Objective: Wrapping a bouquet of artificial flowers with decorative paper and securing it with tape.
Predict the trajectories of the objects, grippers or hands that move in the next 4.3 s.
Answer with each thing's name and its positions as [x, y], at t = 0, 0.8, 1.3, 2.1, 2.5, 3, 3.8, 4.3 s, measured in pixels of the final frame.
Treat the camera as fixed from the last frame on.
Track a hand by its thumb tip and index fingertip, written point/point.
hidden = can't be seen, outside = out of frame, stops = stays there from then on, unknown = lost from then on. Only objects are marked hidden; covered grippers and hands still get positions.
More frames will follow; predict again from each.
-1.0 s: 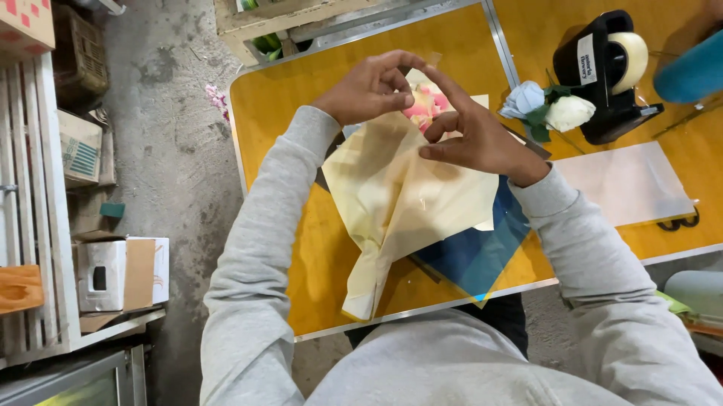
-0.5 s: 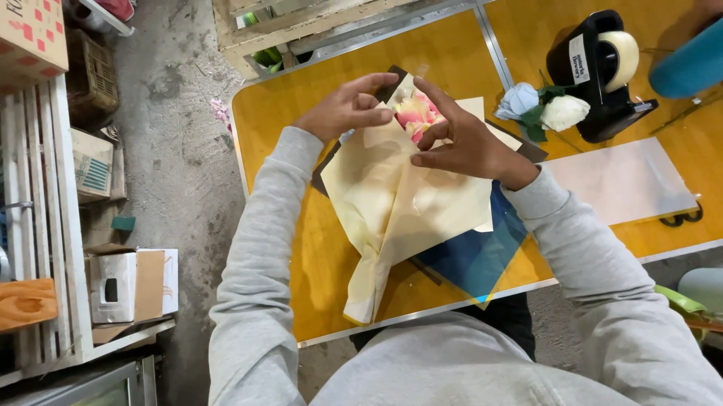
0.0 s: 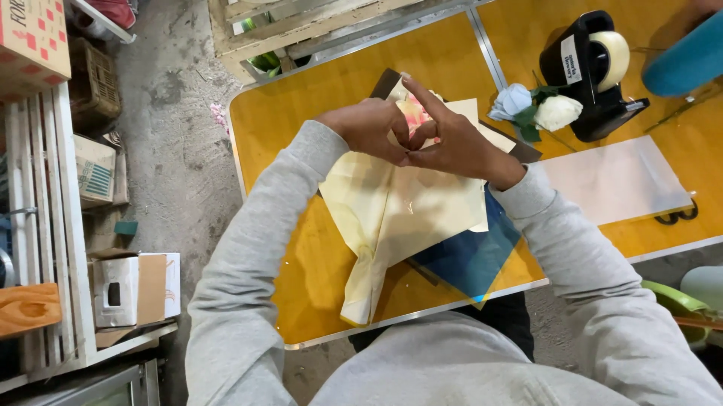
piece of clear tape: [403, 76] [417, 157] [413, 157] hidden hidden hidden hidden hidden
left hand: [405, 161]/[399, 158] [398, 160]/[421, 120] [403, 163]/[425, 148] [402, 158]/[414, 158] [410, 162]/[422, 140] [411, 154]/[433, 132] [404, 150]/[422, 125] [387, 132]/[388, 122]
right hand: [406, 162]/[406, 80] [426, 162]/[416, 163] [420, 160]/[411, 163] [411, 161]/[405, 166] [407, 164]/[401, 165] [406, 172]/[403, 167] [390, 190]/[395, 164] [400, 161]/[378, 94]

